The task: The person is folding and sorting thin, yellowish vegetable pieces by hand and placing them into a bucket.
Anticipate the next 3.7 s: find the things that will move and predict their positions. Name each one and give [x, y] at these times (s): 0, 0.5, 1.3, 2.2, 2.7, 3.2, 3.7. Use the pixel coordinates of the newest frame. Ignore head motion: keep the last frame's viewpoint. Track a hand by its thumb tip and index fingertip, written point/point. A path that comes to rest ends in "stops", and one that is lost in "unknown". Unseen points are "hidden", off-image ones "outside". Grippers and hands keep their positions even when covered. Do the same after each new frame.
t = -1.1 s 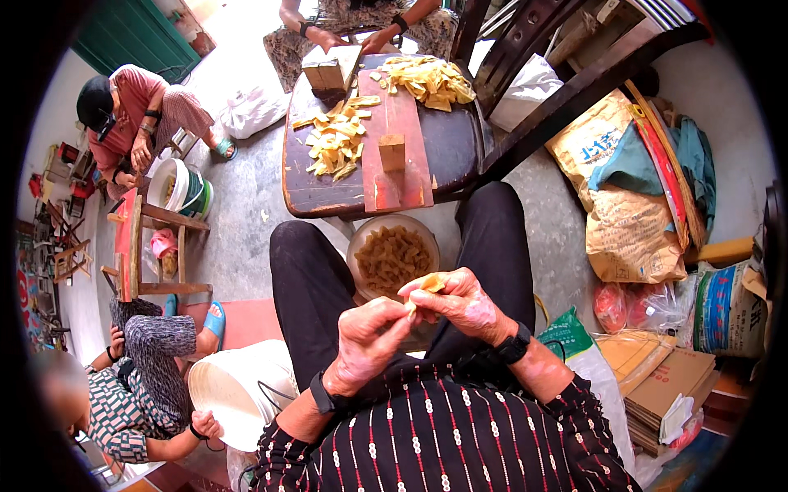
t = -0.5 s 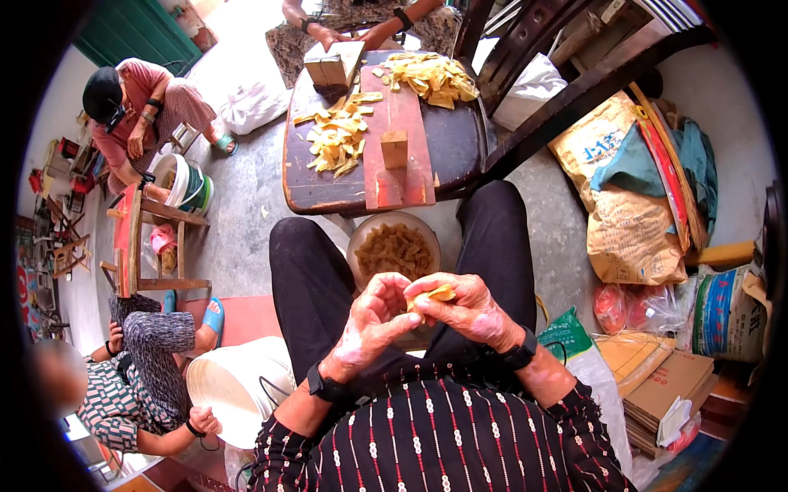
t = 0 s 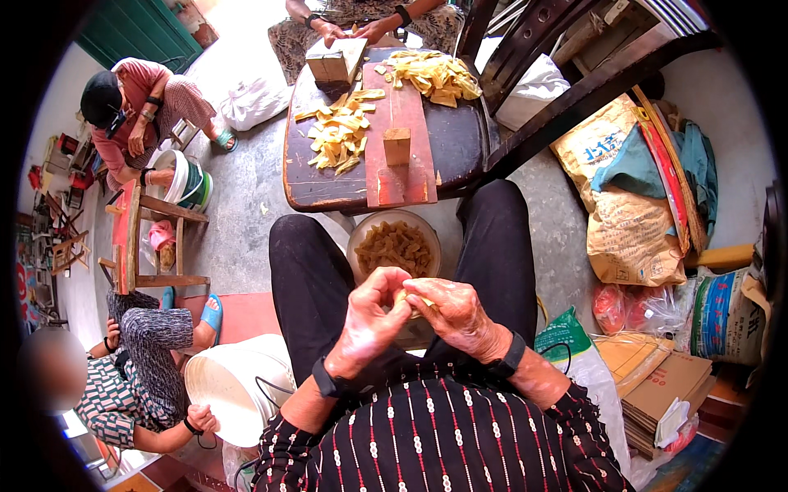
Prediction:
thin yellowish vegetable strip: [411, 298] [411, 302] [411, 301] [391, 273] [397, 218] [401, 182] [415, 207]
left hand: [410, 303]/[407, 278] [406, 298]/[412, 295] [388, 316]/[386, 325] [375, 273]/[379, 272] [384, 217]/[384, 222] [386, 180]/[386, 187] [392, 212]/[390, 218]
right hand: [411, 300]/[409, 285] [415, 297]/[413, 280] [434, 286]/[429, 290] [409, 269]/[406, 283] [415, 215]/[410, 224] [416, 177]/[412, 187] [426, 201]/[420, 204]

